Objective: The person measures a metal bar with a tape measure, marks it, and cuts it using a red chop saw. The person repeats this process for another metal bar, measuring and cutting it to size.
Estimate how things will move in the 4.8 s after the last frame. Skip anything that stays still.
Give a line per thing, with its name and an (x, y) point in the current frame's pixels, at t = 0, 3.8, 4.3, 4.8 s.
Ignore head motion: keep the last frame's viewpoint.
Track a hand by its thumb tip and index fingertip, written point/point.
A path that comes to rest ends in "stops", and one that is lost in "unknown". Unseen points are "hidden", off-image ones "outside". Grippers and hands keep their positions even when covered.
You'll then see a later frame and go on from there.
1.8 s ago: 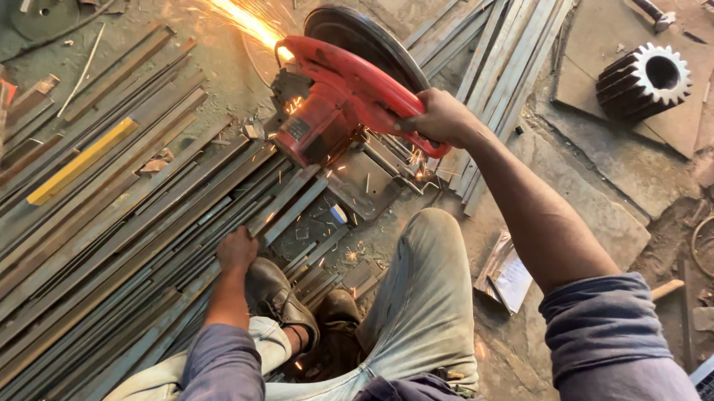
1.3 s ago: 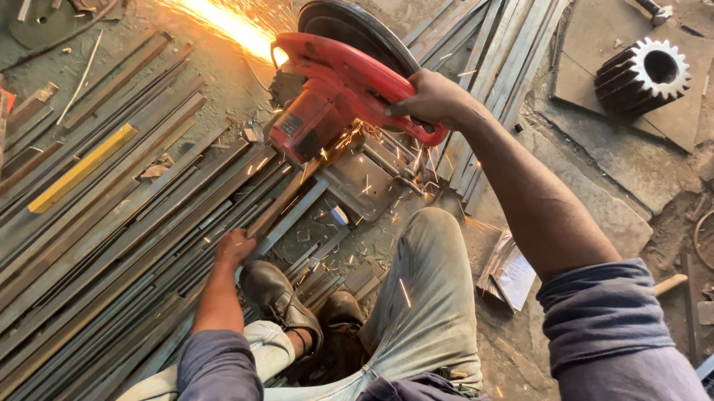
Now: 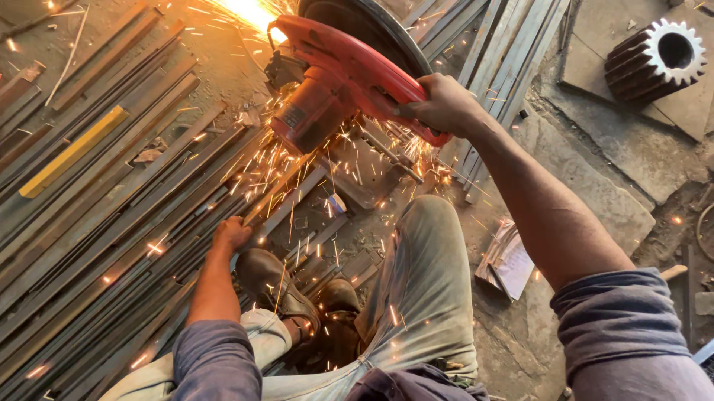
red chop saw: (338, 80) (300, 27) stops
long steel bar: (255, 212) (299, 186) stops
blue and white tape measure: (336, 204) hidden (333, 207) (293, 221)
left hand: (253, 226)/(245, 223) (333, 216)/(337, 193) (327, 202)/(318, 196) (270, 185)/(267, 193)
right hand: (398, 112)/(407, 100) outside outside (294, 205)/(298, 161)

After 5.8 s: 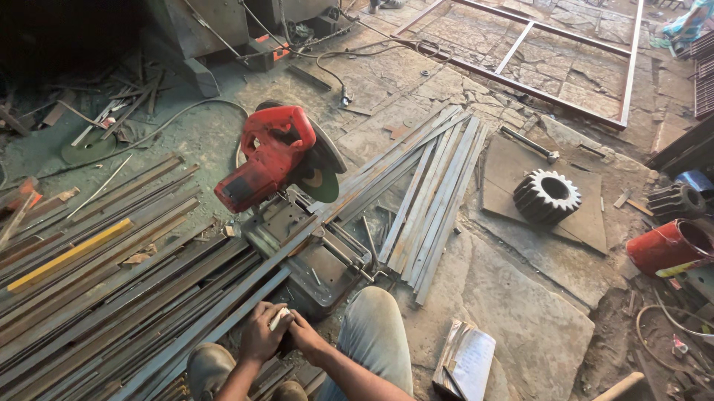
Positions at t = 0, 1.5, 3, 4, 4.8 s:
blue and white tape measure: (280, 320) (274, 335) (279, 330) (282, 332) (251, 337)
left hand: (291, 316)/(283, 307) (287, 341)/(278, 312) (288, 337)/(285, 317) (289, 339)/(285, 321) (265, 333)/(264, 332)
right hand: (287, 316)/(281, 311) (285, 336)/(282, 323) (285, 324)/(288, 322) (286, 342)/(286, 324) (429, 205)/(433, 207)

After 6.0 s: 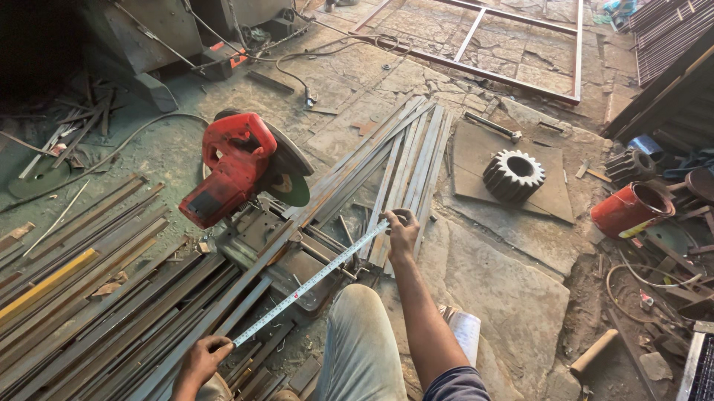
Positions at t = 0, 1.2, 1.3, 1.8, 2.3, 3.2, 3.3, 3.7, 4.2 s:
blue and white tape measure: (221, 349) (219, 348) (220, 348) (234, 341) (262, 325) (195, 356) (197, 354) (206, 353) (209, 354)
left hand: (234, 343)/(231, 342) (231, 342)/(228, 340) (231, 343)/(228, 339) (247, 333)/(247, 332) (270, 321)/(265, 321) (216, 347)/(204, 345) (217, 346)/(208, 345) (225, 346)/(216, 353) (226, 348)/(218, 354)
right hand: (388, 212)/(392, 211) (389, 211)/(391, 207) (388, 210)/(392, 204) (313, 275)/(308, 279) (274, 317)/(267, 318) (345, 228)/(338, 231) (336, 227)/(334, 228) (286, 282)/(289, 278) (283, 290)/(281, 290)

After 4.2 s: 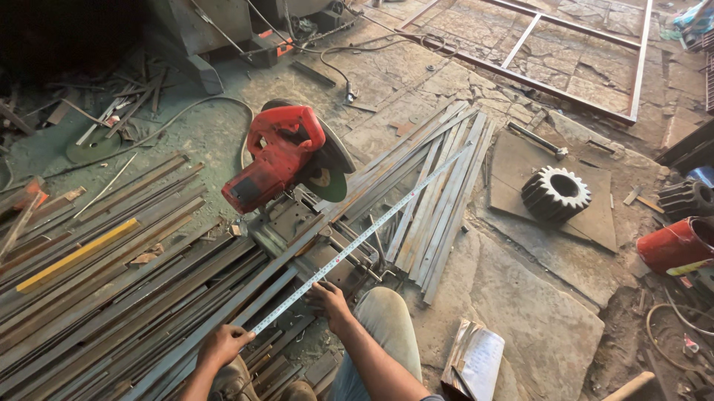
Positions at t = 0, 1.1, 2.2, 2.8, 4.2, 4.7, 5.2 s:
blue and white tape measure: (240, 338) (245, 339) (238, 349) (239, 351) (257, 349) (242, 353) (241, 346)
left hand: (256, 334)/(247, 339) (259, 335)/(250, 335) (256, 342)/(248, 341) (255, 345)/(248, 347) (276, 341)/(256, 337) (258, 343)/(244, 360) (255, 335)/(242, 344)
right hand: (315, 285)/(312, 284) (315, 289)/(311, 292) (322, 278)/(318, 279) (307, 298)/(305, 301) (330, 286)/(323, 289) (305, 304)/(312, 292) (292, 350)/(292, 332)

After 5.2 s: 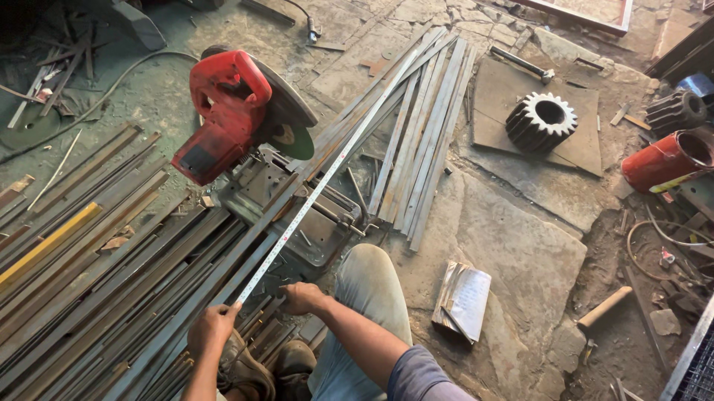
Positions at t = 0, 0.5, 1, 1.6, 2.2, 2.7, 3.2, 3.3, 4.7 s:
long steel bar: (249, 238) (249, 238) (249, 238) (249, 238) (249, 238) (249, 238) (249, 238) (249, 238) (262, 257)
blue and white tape measure: (226, 315) (232, 302) (230, 300) (230, 298) (231, 297) (212, 305) (202, 312) (200, 312) (177, 315)
left hand: (239, 303)/(229, 312) (247, 291)/(236, 299) (243, 290)/(231, 297) (242, 289)/(231, 294) (244, 287)/(234, 296) (226, 296)/(209, 302) (215, 302)/(196, 311) (214, 301)/(192, 306) (193, 307)/(176, 315)
right hand: (279, 312)/(277, 294) (281, 315)/(281, 300) (282, 315)/(281, 301) (281, 316)/(279, 302) (285, 315)/(280, 305) (291, 314)/(293, 304) (306, 378)/(313, 373) (312, 379)/(317, 368) (194, 331)/(197, 337)

